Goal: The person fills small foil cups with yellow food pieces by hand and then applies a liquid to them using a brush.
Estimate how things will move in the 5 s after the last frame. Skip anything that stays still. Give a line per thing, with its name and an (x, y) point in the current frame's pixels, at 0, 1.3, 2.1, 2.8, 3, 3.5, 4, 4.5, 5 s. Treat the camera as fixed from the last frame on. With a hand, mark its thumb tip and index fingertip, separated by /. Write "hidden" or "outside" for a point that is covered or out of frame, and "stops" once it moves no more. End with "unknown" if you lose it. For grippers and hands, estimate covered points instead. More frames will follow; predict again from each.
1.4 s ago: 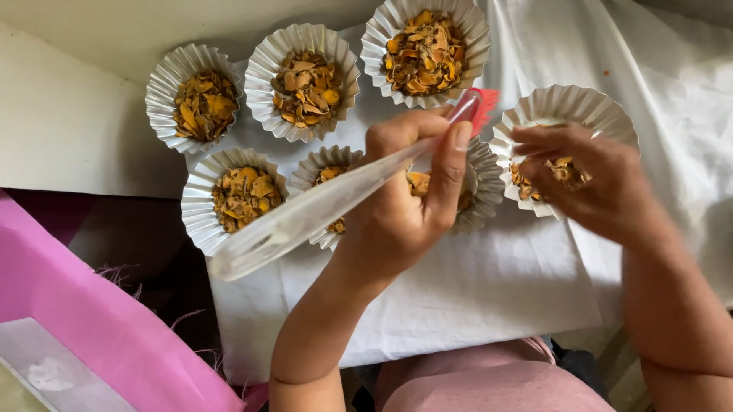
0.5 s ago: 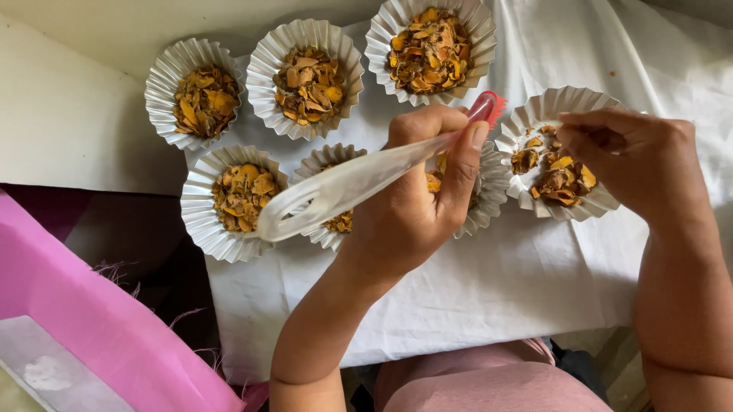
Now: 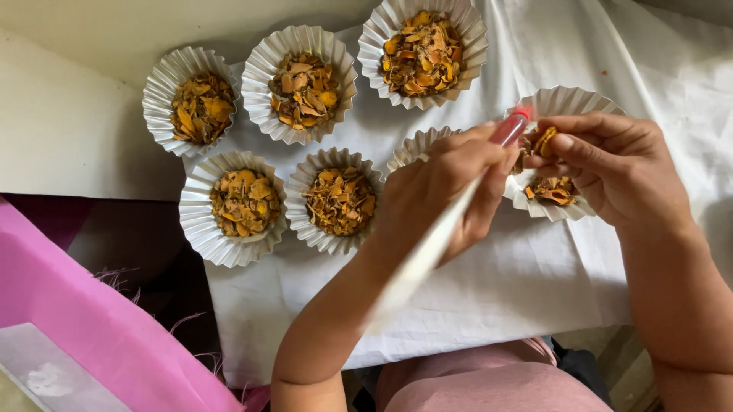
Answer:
red silicone brush with clear handle: (456, 212) (379, 238) (485, 179) (342, 207) (335, 222) (323, 229) (324, 231) (339, 206) (459, 183)
yellow food pieces: (543, 143) (529, 165) (534, 169) (534, 169) (534, 169) (534, 169) (530, 167) (528, 178) (525, 183)
left hand: (512, 165)/(506, 166) (469, 170)/(439, 155) (532, 188)/(522, 162) (457, 168)/(425, 145) (456, 174)/(424, 152) (448, 167)/(410, 150) (448, 172)/(417, 151) (456, 166)/(430, 141) (511, 176)/(500, 157)
right hand: (560, 146)/(542, 126) (515, 162)/(517, 148) (578, 147)/(572, 134) (465, 205)/(456, 187) (523, 177)/(523, 142) (531, 164)/(529, 129) (540, 146)/(537, 132) (556, 139)/(556, 124) (536, 152)/(531, 145)

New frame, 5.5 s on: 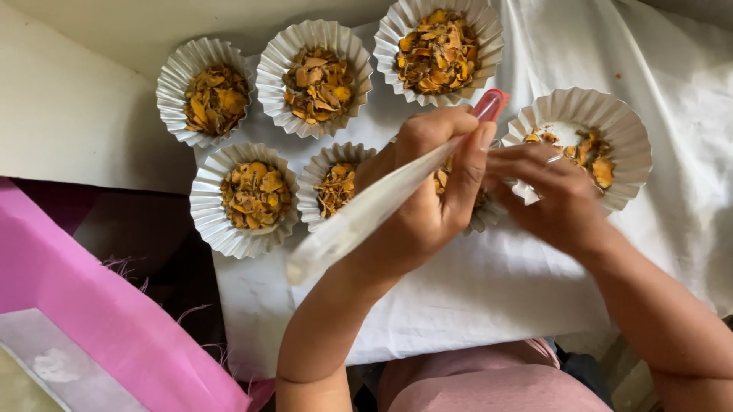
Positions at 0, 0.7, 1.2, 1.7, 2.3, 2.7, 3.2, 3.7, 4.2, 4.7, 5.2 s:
red silicone brush with clear handle: (407, 180) (392, 182) (395, 160) (474, 183) (404, 190) (412, 195) (416, 196) (426, 174) (473, 183) (508, 176) (382, 213)
yellow food pieces: (584, 156) (538, 158) (546, 159) (549, 130) (549, 130) (539, 157) (545, 161) (547, 163) (593, 145) (617, 139) (555, 151)
left hand: (483, 140)/(464, 121) (468, 138)/(455, 122) (485, 142)/(471, 129) (537, 169)/(527, 153) (485, 141)/(465, 127) (484, 140)/(469, 126) (486, 143)/(470, 127) (494, 141)/(481, 129) (549, 179)/(532, 153) (551, 183)/(542, 159) (490, 158)/(460, 141)
right hand: (489, 182)/(486, 164) (541, 165)/(544, 145) (574, 148)/(570, 138) (550, 150)/(546, 153) (548, 149)/(538, 121) (524, 172)/(530, 138) (543, 177)/(549, 146) (563, 162)/(558, 147) (596, 166)/(592, 142) (601, 161)/(597, 150) (485, 195)/(475, 175)

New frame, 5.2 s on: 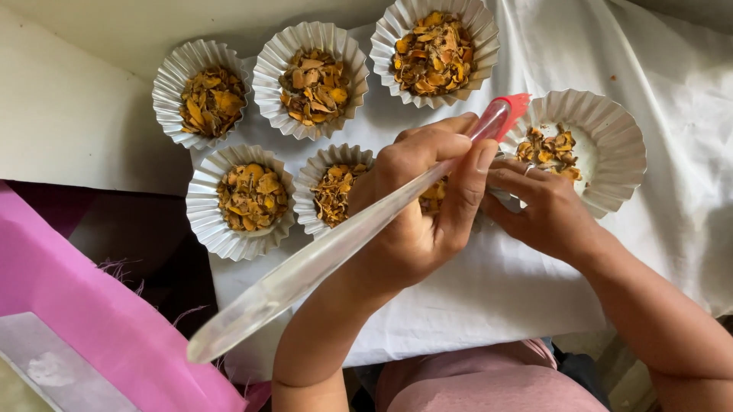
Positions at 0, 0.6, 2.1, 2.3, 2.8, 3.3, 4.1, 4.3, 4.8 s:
red silicone brush with clear handle: (378, 215) (379, 223) (401, 184) (470, 165) (400, 158) (402, 183) (401, 186) (404, 179) (407, 156)
yellow food pieces: (550, 153) (546, 158) (549, 161) (538, 186) (531, 134) (531, 134) (533, 156) (533, 156) (545, 159)
left hand: (486, 159)/(455, 143) (478, 155)/(454, 141) (498, 164)/(482, 142) (525, 168)/(521, 154) (487, 148)/(476, 138) (477, 147)/(466, 130) (471, 143)/(459, 129) (472, 142)/(460, 128) (484, 143)/(469, 132)
right hand: (482, 196)/(472, 176) (544, 188)/(549, 134) (573, 150)/(570, 133) (569, 151)/(558, 137) (512, 174)/(506, 160) (479, 184)/(479, 189) (523, 173)/(524, 136) (520, 170)/(520, 142) (555, 152)/(551, 133)

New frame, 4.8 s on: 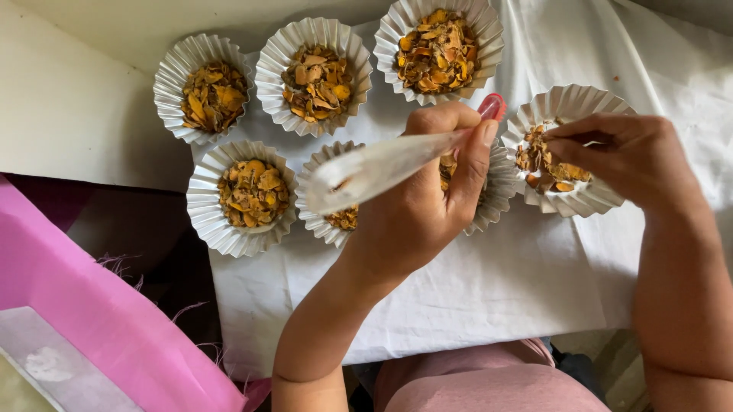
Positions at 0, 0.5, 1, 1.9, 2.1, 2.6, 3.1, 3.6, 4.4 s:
red silicone brush with clear handle: (412, 152) (434, 176) (388, 174) (378, 186) (379, 186) (393, 158) (432, 168) (387, 193) (397, 207)
yellow food pieces: (550, 158) (552, 157) (554, 156) (535, 150) (535, 151) (547, 148) (539, 175) (538, 143) (538, 143)
left hand: (490, 140)/(476, 129) (524, 171)/(512, 150) (479, 146)/(467, 129) (470, 144)/(453, 128) (469, 145)/(455, 126) (485, 142)/(472, 132) (529, 169)/(517, 150) (478, 144)/(461, 126) (476, 142)/(461, 129)
right hand: (557, 152)/(553, 132) (540, 156)/(534, 149) (474, 181)/(467, 169) (545, 165)/(543, 147) (536, 165)/(531, 147) (563, 151)/(561, 142) (540, 156)/(542, 148) (481, 187)/(473, 168) (552, 175)/(570, 176)

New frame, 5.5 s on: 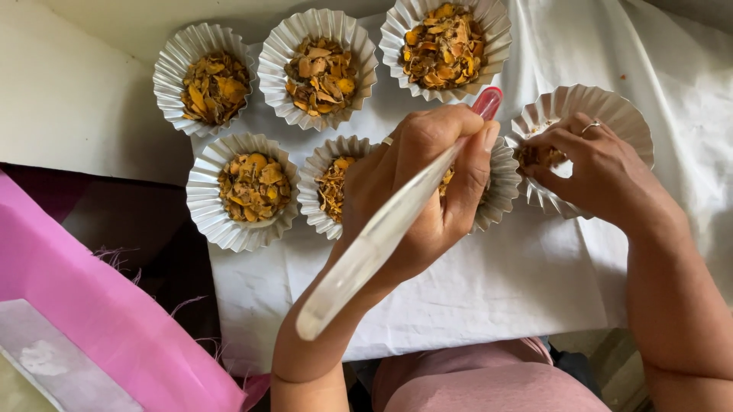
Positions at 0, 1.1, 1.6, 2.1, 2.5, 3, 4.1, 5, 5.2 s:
red silicone brush with clear handle: (407, 204) (420, 159) (507, 138) (383, 144) (395, 131) (391, 130) (420, 112) (396, 127) (405, 129)
yellow food pieces: (541, 154) (547, 159) (547, 174) (534, 158) (534, 158) (534, 158) (565, 142) (503, 168) (478, 178)
left hand: (487, 138)/(475, 124) (495, 138)/(485, 123) (544, 153)/(540, 137) (486, 127)/(471, 118) (483, 125)/(473, 115) (481, 123)/(468, 118) (492, 127)/(484, 119) (478, 123)/(467, 116) (478, 124)/(470, 125)
right hand: (529, 174)/(526, 142) (558, 152)/(558, 137) (562, 150)/(553, 139) (487, 184)/(477, 169) (554, 168)/(547, 134) (560, 157)/(553, 143) (576, 143)/(571, 129) (467, 196)/(457, 186) (502, 167)/(502, 149)

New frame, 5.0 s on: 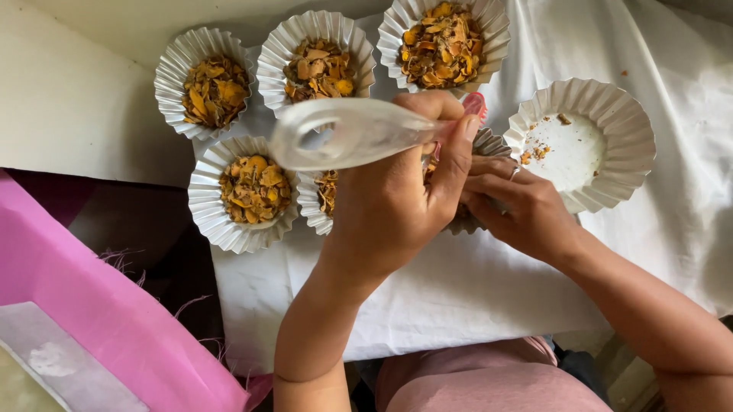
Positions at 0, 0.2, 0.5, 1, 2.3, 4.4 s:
red silicone brush with clear handle: (389, 128) (398, 131) (401, 136) (462, 141) (377, 151) (333, 155)
fluted foil cup: (581, 145) (581, 145) (581, 145) (581, 145) (581, 145) (633, 158)
yellow food pieces: (497, 168) (470, 179) stops
left hand: (471, 123)/(461, 116) (471, 124)/(464, 125) (468, 123)/(459, 124) (518, 156)/(509, 138) (363, 108)/(370, 91) (494, 235)/(474, 175)
right hand: (467, 195)/(456, 186) (501, 166)/(501, 148) (572, 127)/(578, 111) (546, 154)/(542, 149) (553, 225)/(557, 196) (656, 155)/(632, 162)

